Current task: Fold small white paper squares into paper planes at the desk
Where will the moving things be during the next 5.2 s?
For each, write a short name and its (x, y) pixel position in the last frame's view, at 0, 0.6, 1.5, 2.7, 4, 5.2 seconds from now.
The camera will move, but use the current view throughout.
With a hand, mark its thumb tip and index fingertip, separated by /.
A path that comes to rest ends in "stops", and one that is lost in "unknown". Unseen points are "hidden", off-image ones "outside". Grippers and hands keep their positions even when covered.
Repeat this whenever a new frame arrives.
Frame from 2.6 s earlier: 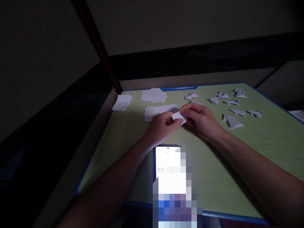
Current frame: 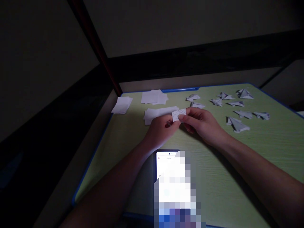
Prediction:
partly folded white paper square: (179, 115) (180, 114) (178, 120) (180, 123) (177, 124) (177, 120)
left hand: (179, 123)/(175, 129) (180, 119)/(177, 123) (175, 118)/(174, 122) (176, 119)/(175, 123) (179, 122)/(175, 129) (175, 117)/(173, 122)

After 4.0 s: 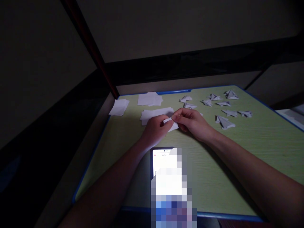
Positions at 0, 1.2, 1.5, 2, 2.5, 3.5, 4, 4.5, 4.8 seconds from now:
partly folded white paper square: (171, 124) (172, 120) (172, 120) (172, 122) (173, 122) (168, 119) stops
left hand: (173, 122)/(170, 129) (169, 118)/(167, 122) (169, 118)/(167, 124) (169, 118)/(169, 126) (169, 118)/(168, 124) (166, 117)/(168, 121) (167, 117)/(167, 122) (166, 115)/(168, 121) (167, 114)/(168, 120)
right hand: (172, 118)/(174, 120) (169, 119)/(175, 123) (170, 118)/(177, 123) (172, 116)/(175, 121) (173, 116)/(175, 120) (173, 119)/(169, 114) (171, 118)/(170, 114) (172, 118)/(167, 112) (174, 120)/(165, 112)

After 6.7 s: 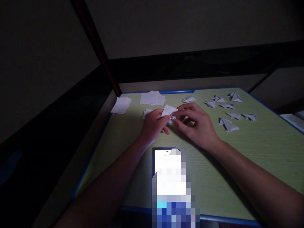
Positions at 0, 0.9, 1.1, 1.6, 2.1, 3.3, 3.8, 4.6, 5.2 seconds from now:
left hand: (171, 117)/(171, 116) (173, 117)/(171, 115) (173, 117)/(171, 115) (172, 117)/(172, 116) (171, 118)/(170, 117) (176, 120)/(175, 116) (173, 118)/(172, 116) (173, 118)/(174, 120) (171, 115)/(171, 117)
right hand: (175, 121)/(172, 117) (176, 120)/(173, 118) (177, 119)/(173, 118) (176, 118)/(174, 118) (175, 118)/(174, 120) (176, 116)/(181, 110) (175, 117)/(176, 118) stops

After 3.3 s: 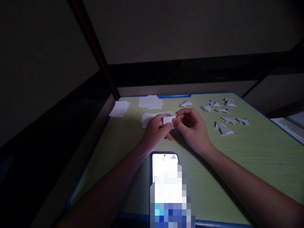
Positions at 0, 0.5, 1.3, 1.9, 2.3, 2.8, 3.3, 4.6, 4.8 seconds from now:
left hand: (174, 124)/(172, 120) (171, 122)/(170, 120) (170, 122)/(171, 124) (169, 119)/(169, 121) (171, 120)/(171, 121) (171, 121)/(170, 123) (166, 116)/(165, 116) (170, 123)/(172, 126) (172, 125)/(173, 126)
right hand: (173, 120)/(178, 114) (173, 120)/(173, 122) (171, 120)/(172, 121) (169, 121)/(172, 122) (169, 122)/(172, 125) (169, 123)/(172, 127) (172, 120)/(173, 121) stops

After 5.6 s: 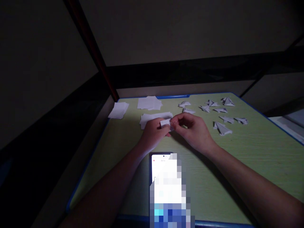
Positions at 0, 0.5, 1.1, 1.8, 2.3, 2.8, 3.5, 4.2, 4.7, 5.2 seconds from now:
left hand: (169, 127)/(171, 129) (168, 125)/(170, 127) (168, 124)/(171, 124) (166, 121)/(168, 125) (168, 122)/(170, 126) stops
right hand: (172, 125)/(172, 124) (173, 124)/(170, 124) (172, 124)/(169, 125) (175, 122)/(173, 121) (170, 123)/(171, 125) (171, 125)/(173, 127) (172, 123)/(175, 126) stops

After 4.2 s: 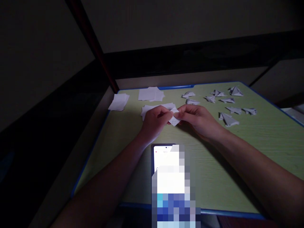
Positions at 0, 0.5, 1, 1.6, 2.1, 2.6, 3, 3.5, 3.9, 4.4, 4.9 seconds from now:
right hand: (173, 115)/(178, 119) (173, 115)/(180, 118) (173, 115)/(179, 119) (175, 114)/(179, 116) (176, 116)/(181, 117) (174, 114)/(177, 117) (174, 113)/(177, 118) (175, 114)/(176, 117) (174, 114)/(175, 118) (173, 114)/(176, 118) (186, 185)/(184, 146)

